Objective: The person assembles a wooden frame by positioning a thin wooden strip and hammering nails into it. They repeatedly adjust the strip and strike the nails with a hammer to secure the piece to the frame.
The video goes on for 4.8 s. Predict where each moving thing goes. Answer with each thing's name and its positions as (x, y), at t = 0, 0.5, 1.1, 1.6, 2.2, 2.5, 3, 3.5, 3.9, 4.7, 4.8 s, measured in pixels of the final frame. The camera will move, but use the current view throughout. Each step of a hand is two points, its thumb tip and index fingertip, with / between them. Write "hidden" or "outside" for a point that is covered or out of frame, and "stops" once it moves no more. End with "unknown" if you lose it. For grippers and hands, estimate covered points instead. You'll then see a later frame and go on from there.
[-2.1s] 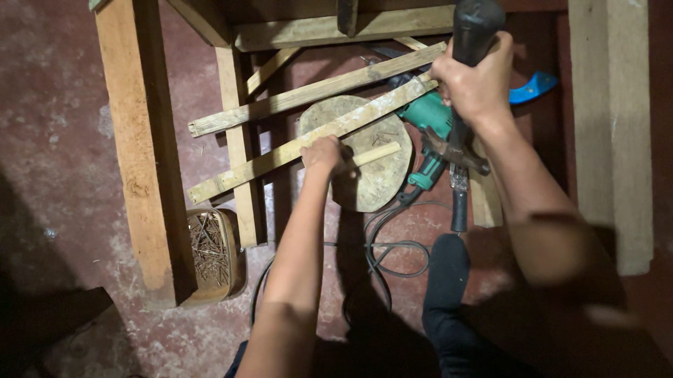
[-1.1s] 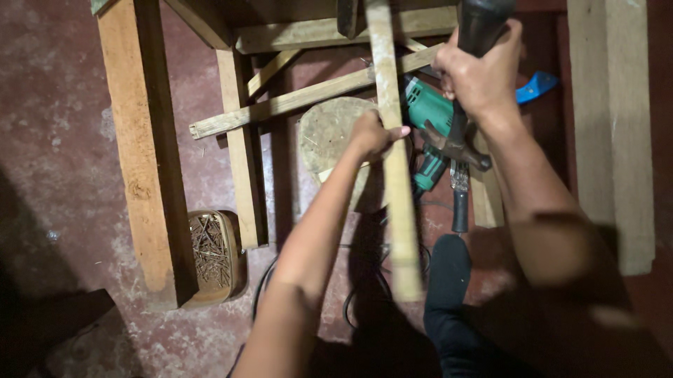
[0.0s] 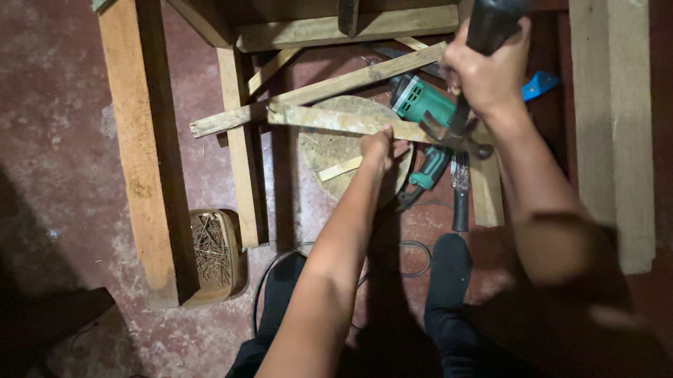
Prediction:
claw hammer with black handle: (473, 78) (471, 84) (464, 89) (487, 67) (469, 79) (460, 81) (429, 82) (419, 87) (366, 95) (311, 102) (309, 102)
long paint-stained wooden slat: (404, 130) (411, 136) (409, 139) (446, 140) (455, 147) (461, 146) stops
short thin pale wooden strip: (355, 163) (365, 163) (347, 141) (387, 140) (380, 145) (381, 145) (381, 147) (381, 139) (381, 138) (399, 125) (399, 125)
left hand: (388, 127)/(393, 130) (362, 154)/(362, 150) (345, 143)/(348, 127) (379, 135)/(381, 127) (374, 144)/(377, 137) (378, 149)/(382, 136) (357, 138)/(346, 132) (357, 148)/(348, 128) (358, 144)/(350, 129) (345, 141)/(345, 131) (345, 141)/(344, 132)
right hand: (449, 45)/(455, 57) (450, 58)/(460, 65) (444, 60)/(452, 66) (468, 29)/(473, 38) (445, 43)/(456, 50) (435, 50)/(446, 57) (402, 59)/(412, 70) (387, 72)/(398, 70) (336, 84)/(352, 71) (284, 99)/(292, 92) (279, 99)/(283, 94)

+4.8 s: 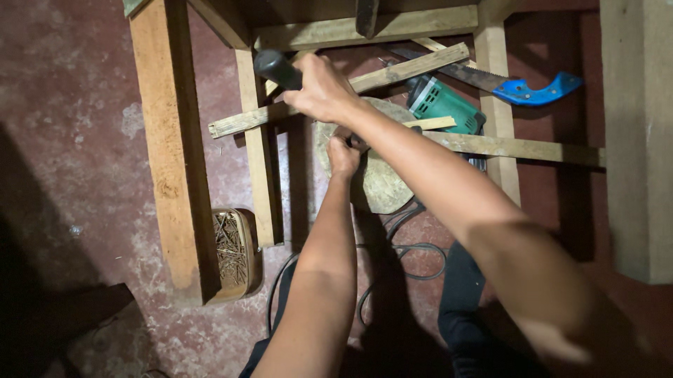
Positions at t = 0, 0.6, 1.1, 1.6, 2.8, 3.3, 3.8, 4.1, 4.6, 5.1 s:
claw hammer with black handle: (324, 103) (335, 112) (343, 122) (337, 115) (341, 112) (330, 112) (336, 108) (336, 107) (333, 108) (342, 108)
long paint-stained wooden slat: (480, 145) (479, 147) (480, 146) (480, 145) (482, 167) (486, 170) (487, 170) (485, 170) stops
short thin pale wooden strip: (412, 125) (412, 125) (412, 125) (412, 125) (416, 147) (427, 141) (415, 150) (415, 151) (411, 149) (416, 153)
left hand: (358, 141)/(356, 132) (368, 142)/(356, 130) (362, 133)/(351, 116) (348, 120)/(341, 113) (304, 61)/(308, 78) (275, 60)/(285, 73) (289, 53)/(300, 74) (288, 54)/(299, 72) (278, 53)/(291, 75) (310, 48)/(317, 72)
right hand: (294, 99)/(299, 94) (311, 115)/(319, 108) (324, 131)/(316, 118) (313, 125)/(308, 107) (415, 158)/(419, 148) (441, 152)/(429, 134) (423, 156)/(423, 154) (422, 157)/(421, 154) (428, 158)/(418, 151) (408, 160)/(412, 148)

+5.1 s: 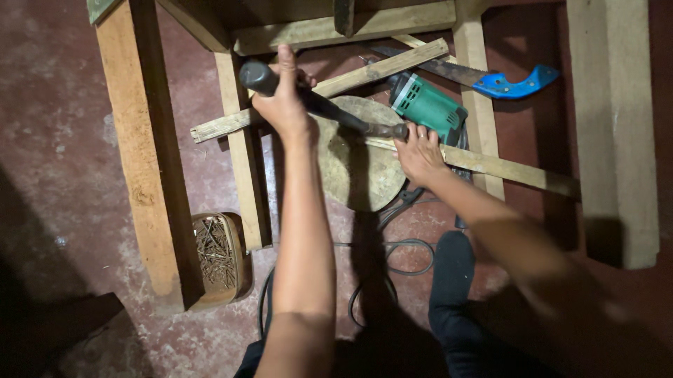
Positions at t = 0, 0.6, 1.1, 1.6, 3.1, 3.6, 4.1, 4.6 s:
claw hammer with black handle: (321, 106) (327, 111) (400, 120) (439, 93) (379, 67) (385, 72) (396, 77) (411, 93)
short thin pale wooden strip: (402, 147) (396, 146) (388, 143) (389, 140) (408, 139) (408, 139) (398, 140) (389, 160)
left hand: (283, 46)/(294, 71) (294, 63)/(300, 82) (411, 73)/(403, 74) (491, 43)/(475, 54) (403, 27)/(391, 53) (417, 58)/(393, 54) (377, 142)/(383, 115) (361, 155)/(366, 148)
right hand: (395, 155)/(398, 142) (393, 156)/(398, 144) (394, 150)/(396, 134) (386, 132)/(408, 132) (407, 107)/(409, 83) (389, 84)/(381, 71) (384, 97)/(388, 84) (393, 109)/(398, 94)

